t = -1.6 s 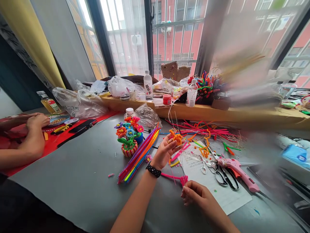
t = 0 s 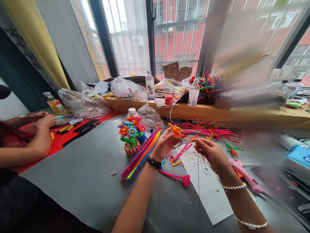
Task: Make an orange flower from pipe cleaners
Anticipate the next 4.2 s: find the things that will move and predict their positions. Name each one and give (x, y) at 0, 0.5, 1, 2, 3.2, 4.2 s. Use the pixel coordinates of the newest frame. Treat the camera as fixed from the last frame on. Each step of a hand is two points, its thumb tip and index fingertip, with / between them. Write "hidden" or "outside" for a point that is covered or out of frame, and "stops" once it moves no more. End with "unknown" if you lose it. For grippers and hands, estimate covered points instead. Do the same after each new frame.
orange pipe cleaner flower: (176, 132) (177, 105) (193, 95) (184, 116) hidden (180, 158)
thin metal wire: (198, 162) (203, 148) (196, 150) (209, 141) (196, 148) (205, 133)
left hand: (175, 135)/(175, 127) (173, 105)/(175, 99) (188, 94)/(190, 85) (182, 116)/(182, 112) (200, 151)/(197, 156) (189, 143)/(187, 149)
right hand: (197, 140)/(194, 140) (201, 131)/(199, 131) (194, 133)/(191, 134) (213, 127)/(210, 127) (196, 133)/(195, 136) (201, 131)/(206, 142)

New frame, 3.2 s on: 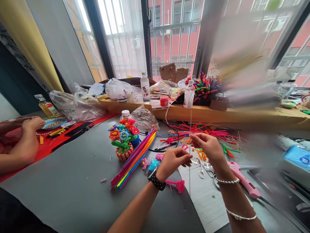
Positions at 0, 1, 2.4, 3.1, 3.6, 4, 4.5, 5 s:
thin metal wire: (190, 152) (200, 136) (201, 129) (180, 137) stops
left hand: (194, 155)/(191, 160) (183, 147)/(182, 153) (172, 141)/(173, 139) (171, 139)/(171, 137) (170, 139)/(171, 139) (170, 139)/(171, 140) (168, 138)/(169, 140) (167, 138)/(168, 140)
right hand: (190, 136)/(190, 139) (196, 134)/(201, 145) (199, 131)/(197, 133) (186, 143)/(187, 145) (186, 146)/(187, 149) (186, 147)/(187, 149) (184, 148)/(184, 144) (185, 147)/(184, 142)

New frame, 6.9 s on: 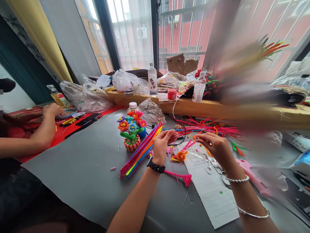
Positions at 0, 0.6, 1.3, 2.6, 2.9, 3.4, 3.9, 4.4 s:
orange pipe cleaner flower: (181, 156) (181, 156) (181, 156) (181, 156) (181, 156) (181, 156) (181, 155) (181, 150)
thin metal wire: (186, 131) (184, 131) (182, 133) (182, 141) (181, 144) (184, 147) (199, 145) (200, 147)
left hand: (174, 131)/(174, 132) (172, 129)/(172, 131) (168, 128)/(170, 131) (171, 129)/(170, 130) (173, 129)/(172, 127) (184, 139)/(184, 140) (183, 160)/(180, 154) (182, 153)/(179, 151)
right hand: (196, 140)/(195, 137) (193, 141)/(194, 141) (191, 143)/(190, 143) (192, 145)/(191, 150) (189, 150)/(187, 152) (184, 153)/(182, 154) (201, 146)/(199, 146) (209, 140)/(205, 140)

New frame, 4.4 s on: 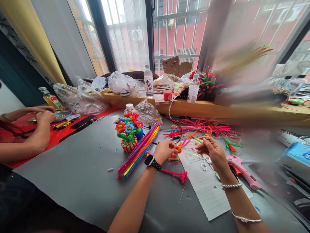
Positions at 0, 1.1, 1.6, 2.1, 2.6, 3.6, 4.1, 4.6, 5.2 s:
orange pipe cleaner flower: (177, 149) (175, 124) (174, 123) (170, 132) (177, 159) stops
thin metal wire: (196, 146) (184, 155) (180, 156) (179, 153) (183, 145) (181, 146) (183, 148) stops
left hand: (178, 152)/(176, 150) (175, 127)/(175, 125) (175, 126)/(175, 125) (173, 132)/(172, 133) (184, 139)/(184, 137) (182, 137)/(182, 136) (183, 138)/(184, 136) (186, 141)/(185, 136) (185, 140)/(185, 137)
right hand: (203, 139)/(200, 139) (186, 146)/(187, 133) (180, 150)/(176, 147) (183, 148)/(181, 144) (182, 151)/(178, 147) (181, 154)/(177, 155) (181, 155)/(180, 159) (184, 151)/(181, 156) (183, 150)/(181, 154)

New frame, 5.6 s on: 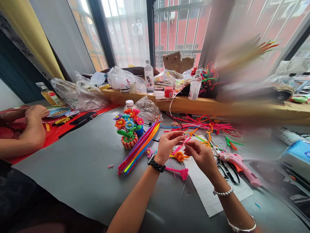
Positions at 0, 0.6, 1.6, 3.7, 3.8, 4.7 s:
thin metal wire: (184, 142) (184, 143) (188, 141) (172, 145) stops
pink hot glue gun: (239, 165) (239, 165) (239, 165) (240, 134) (239, 134) (232, 136)
left hand: (186, 137)/(185, 134) (186, 138)/(185, 135) (189, 140)/(189, 137) (176, 131)/(175, 131) stops
right hand: (186, 146)/(185, 146) (185, 147)/(183, 147) (180, 147)/(179, 149) (247, 143)/(240, 143) unknown

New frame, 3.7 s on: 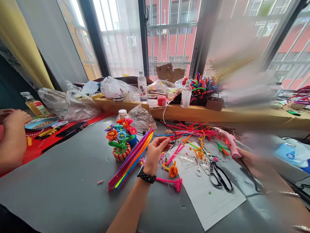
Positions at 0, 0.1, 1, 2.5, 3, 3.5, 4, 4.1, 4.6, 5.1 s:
thin metal wire: (166, 155) (166, 157) (166, 156) (165, 155) (168, 156) (173, 155) (176, 152) (176, 153) (176, 146) (175, 145)
pink hot glue gun: (229, 140) (228, 141) (223, 142) (224, 152) stops
large black scissors: (216, 171) (216, 171) (216, 171) (213, 168) (220, 169) (227, 168) (209, 176) (203, 179) (182, 181) (182, 183)
left hand: (169, 140)/(168, 140) (169, 140)/(168, 140) (169, 140)/(168, 140) (168, 140)/(167, 140) (171, 142)/(169, 142) (172, 142)/(171, 144) (170, 143)/(170, 145) (170, 143)/(170, 146) (169, 144)/(170, 147) (167, 143)/(167, 147)

